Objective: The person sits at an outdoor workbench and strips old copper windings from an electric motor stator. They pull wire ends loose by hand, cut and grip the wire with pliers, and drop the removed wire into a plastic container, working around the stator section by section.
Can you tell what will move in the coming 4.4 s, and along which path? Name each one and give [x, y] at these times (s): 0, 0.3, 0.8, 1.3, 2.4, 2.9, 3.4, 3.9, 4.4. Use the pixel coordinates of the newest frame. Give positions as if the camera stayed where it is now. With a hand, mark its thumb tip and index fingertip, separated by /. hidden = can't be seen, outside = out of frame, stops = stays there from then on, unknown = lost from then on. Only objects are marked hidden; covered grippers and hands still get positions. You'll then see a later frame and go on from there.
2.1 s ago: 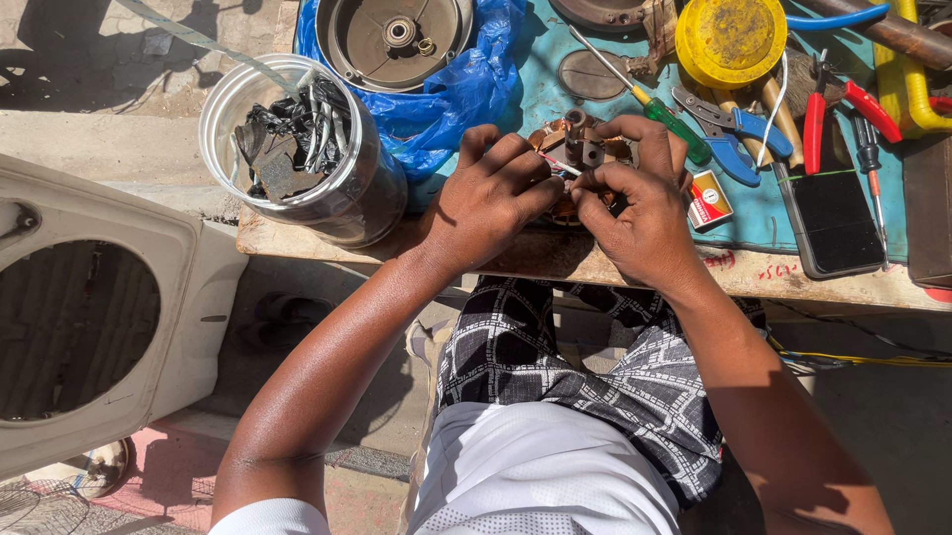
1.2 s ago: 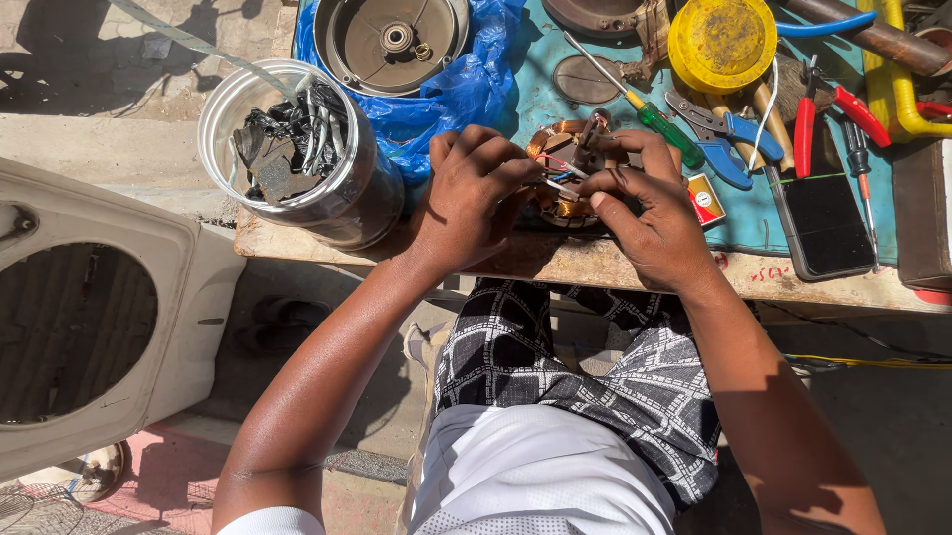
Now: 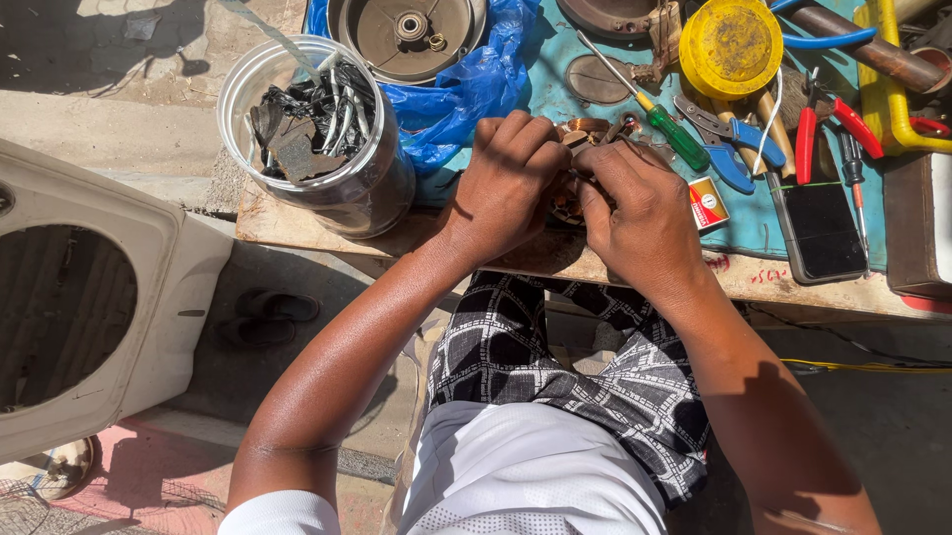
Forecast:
left hand: [554, 188]/[561, 161] [555, 184]/[555, 156] [551, 187]/[555, 166] [543, 223]/[554, 199] [538, 230]/[550, 193] [540, 252]/[572, 216] [559, 248]/[581, 209] [552, 236]/[582, 201] [557, 235]/[583, 202]
right hand: [583, 186]/[579, 165] [585, 185]/[581, 171] [601, 182]/[600, 168] [593, 197]/[589, 180] [578, 230]/[652, 155] [596, 224]/[631, 107] [617, 216]/[647, 118] [618, 207]/[608, 182] [614, 208]/[616, 193]

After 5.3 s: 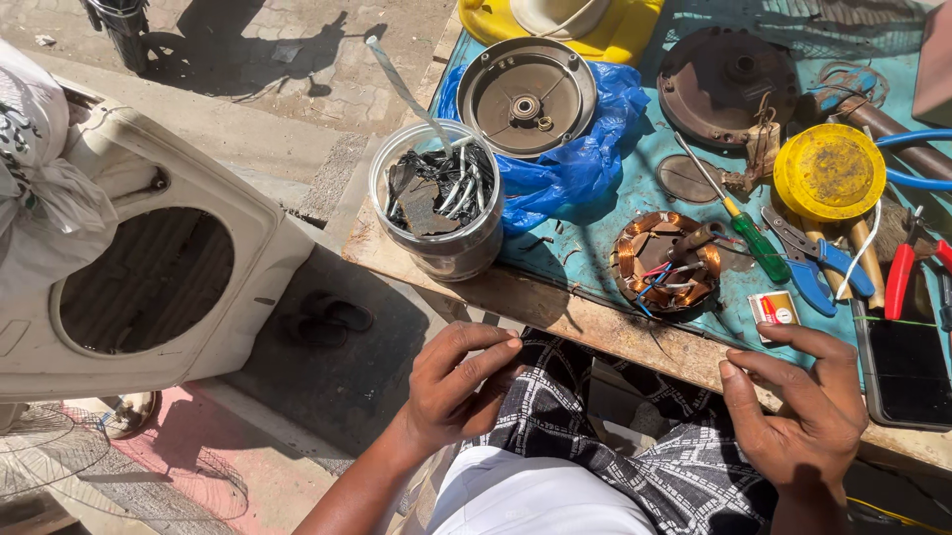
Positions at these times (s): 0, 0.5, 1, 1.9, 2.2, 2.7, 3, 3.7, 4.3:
clear plastic jar: [439, 201] [439, 201] [458, 228] [479, 257] [481, 259] [486, 236] [484, 238] [486, 265] [488, 263]
black plastic bag: [437, 186] [437, 186] [463, 223] [472, 263] [466, 268] [480, 232] [477, 225] [491, 271] [490, 265]
long thick white sleeve tube: [405, 92] [405, 92] [461, 191] [545, 167] [521, 190] [517, 155] [418, 310] [438, 381] [433, 389]
left hand: [519, 364]/[519, 339] [344, 259]/[289, 205] [465, 295]/[323, 159] [481, 324]/[365, 196] [486, 320]/[393, 202] [474, 300]/[417, 230] [453, 302]/[430, 218] [486, 340]/[440, 303] [476, 321]/[454, 291]
right hand: [725, 367]/[741, 352] [673, 402]/[679, 394] [558, 369]/[558, 351] [497, 286]/[465, 235] [476, 296]/[450, 253] [502, 216]/[515, 131] [446, 331]/[405, 278] [489, 300]/[479, 257] [467, 372]/[445, 338]

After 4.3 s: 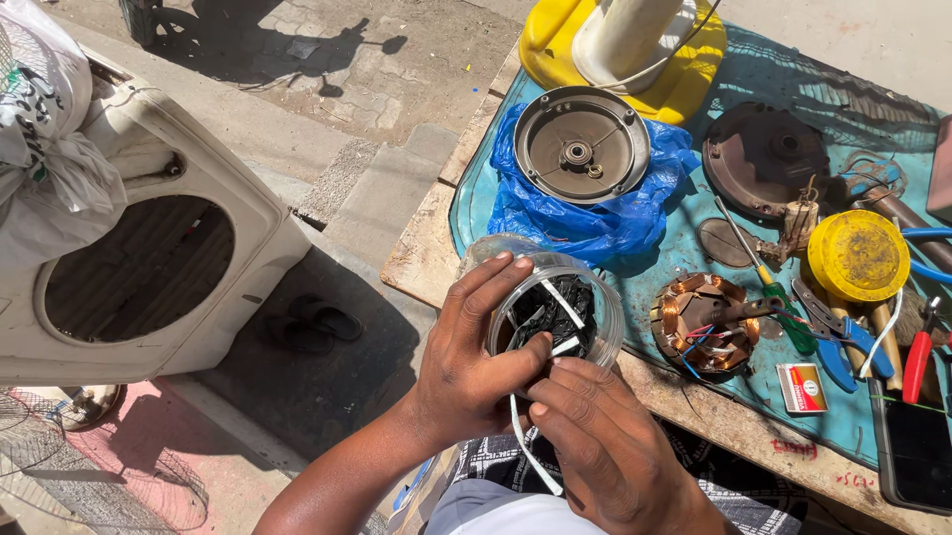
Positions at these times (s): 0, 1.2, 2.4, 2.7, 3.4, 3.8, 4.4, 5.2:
clear plastic jar: [547, 309] [539, 284] [468, 303] [479, 295] [474, 298] [484, 291] [509, 275] [509, 278]
black plastic bag: [552, 312] [562, 247] [487, 228] [488, 217] [507, 203] [515, 222] [525, 221] [526, 228]
long thick white sleeve tube: [527, 450] [456, 339] [446, 183] [428, 168] [462, 197] [505, 229] [511, 257] [525, 314]
left hand: [563, 379]/[544, 346] [572, 350]/[541, 264] [514, 280]/[458, 158] [479, 215]/[459, 154] [468, 221]/[487, 194] [494, 242]/[510, 209] [495, 284]/[499, 242] [492, 335]/[489, 265]
right hand: [548, 431]/[546, 400] [625, 223]/[628, 227] [549, 219]/[551, 185] [552, 231]/[544, 193] [556, 275]/[517, 233] [566, 296]/[557, 267] [583, 285]/[556, 243] [545, 316]/[550, 296]

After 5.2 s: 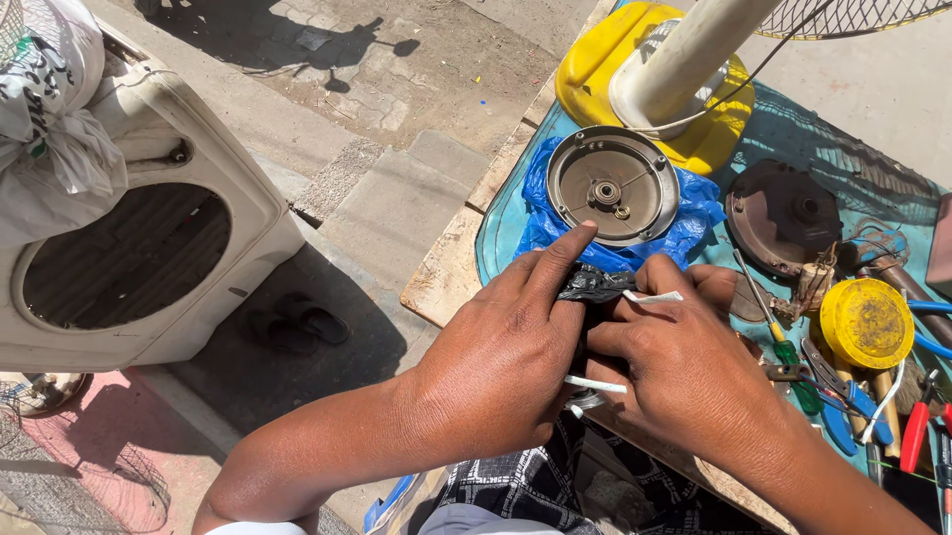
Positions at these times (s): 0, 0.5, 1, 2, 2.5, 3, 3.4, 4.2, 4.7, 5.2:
clear plastic jar: [580, 345] [586, 345] [583, 326] [588, 331] [585, 339] [591, 330] [581, 319] [593, 307] [569, 319] [564, 304]
black plastic bag: [595, 290] [593, 283] [596, 286] [601, 288] [603, 276] [605, 307] [597, 296] [610, 263] [591, 275] [595, 264]
tangled bundle of thin white sleeving: hidden hidden [601, 307] [611, 316] [594, 299] [626, 305] [640, 286] [642, 283] [622, 287] [624, 287]
long thick white sleeve tube: [595, 385] [605, 389] [581, 336] [583, 348] [592, 362] [579, 347] [559, 324] hidden hidden hidden
left hand: [544, 393]/[551, 322] [551, 412]/[566, 326] [581, 370]/[561, 297] [585, 371]/[575, 295] [591, 387]/[586, 304] [605, 394]/[600, 288] [599, 378]/[599, 272] [647, 345]/[640, 313] [622, 329]/[619, 319] [685, 370]/[680, 361]
right hand: [592, 374]/[597, 352] [618, 355]/[615, 349] [626, 330]/[626, 316] [654, 386]/[634, 349] [615, 378]/[600, 330] [663, 329]/[646, 296] [722, 300]/[706, 258] [690, 326]/[700, 296] [731, 366]/[738, 314] [644, 337]/[646, 317]

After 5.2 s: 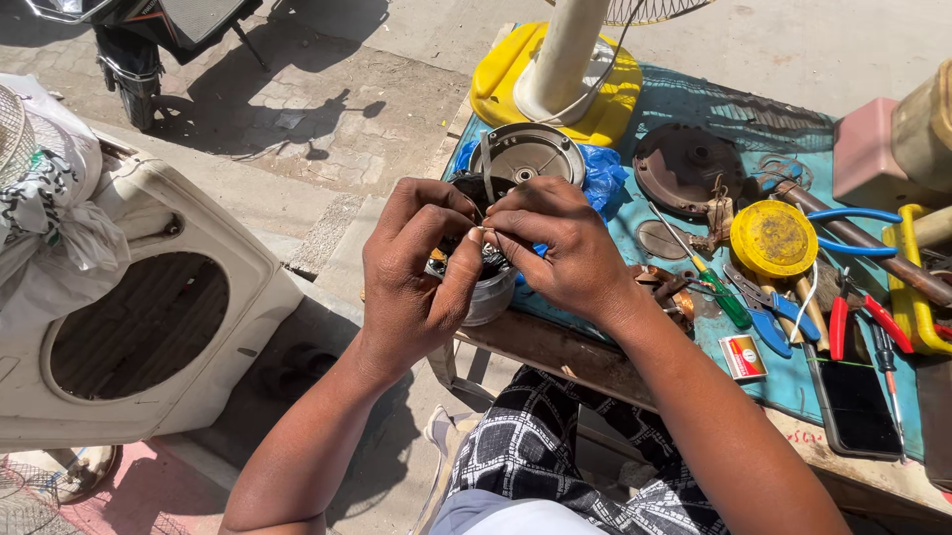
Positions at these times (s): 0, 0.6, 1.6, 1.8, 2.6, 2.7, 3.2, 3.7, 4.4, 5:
red-handled cutting pliers: [857, 312] [868, 317] outside [841, 403] [531, 330] [531, 329] [530, 325] [580, 379] [861, 299] [852, 308]
short white sleeve piece: hidden hidden hidden hidden hidden hidden hidden [422, 245] [659, 418] [731, 433]
left hand: [479, 236]/[477, 232] [499, 275]/[501, 277] [508, 265]/[512, 261] [501, 267]/[504, 265] [478, 275]/[482, 275] [480, 275]/[483, 275] [478, 269]/[481, 272] [407, 261]/[406, 249] [647, 421]/[645, 420] [719, 429]/[718, 431]
right hand: [489, 242]/[482, 225] [891, 309]/[935, 292] outside [800, 441]/[800, 335] [534, 375]/[503, 338] [537, 372]/[506, 334] [530, 374]/[513, 349] [585, 428]/[536, 368] [852, 289]/[897, 284] [735, 446]/[738, 428]

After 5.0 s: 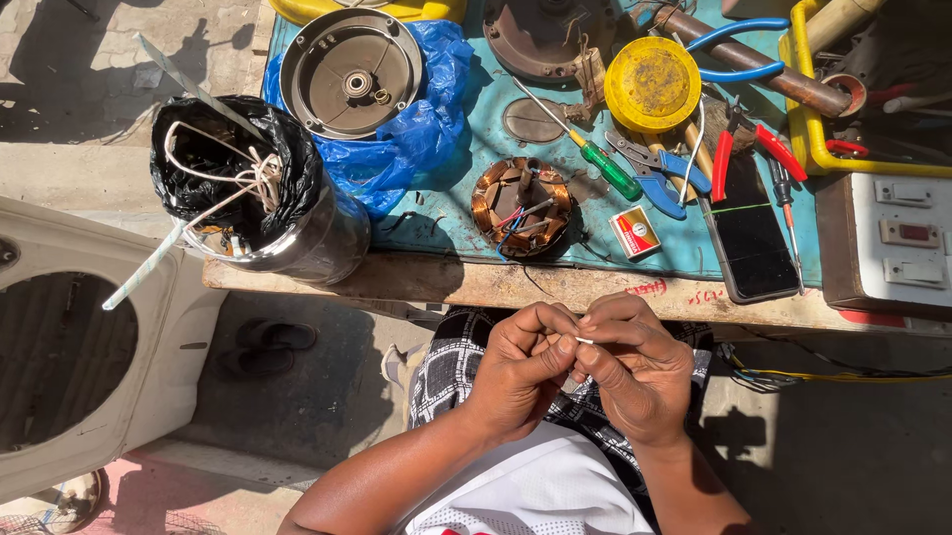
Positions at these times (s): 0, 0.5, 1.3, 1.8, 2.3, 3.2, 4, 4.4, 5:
copper-wound motor stator: [522, 208] [522, 208] [522, 208] [516, 203] [508, 203] [506, 204] [498, 202] [490, 201] [482, 203]
short white sleeve piece: [583, 340] [576, 342] hidden hidden hidden [541, 256] [511, 249] [507, 246] [534, 259]
left hand: [570, 341]/[572, 340] [567, 349]/[571, 348] [506, 277]/[502, 254] [512, 263]/[505, 239] [506, 256]/[498, 229] [502, 255]/[496, 238] [494, 261]/[484, 229] [492, 259]/[480, 230] [491, 276]/[476, 249]
right hand: [588, 354]/[587, 334] [591, 347]/[588, 342] [542, 253]/[544, 238] [522, 251]/[520, 237] [523, 254]/[512, 234] [550, 256]/[548, 240] [516, 255]/[521, 245] [507, 255]/[538, 240] [542, 265]/[573, 244]

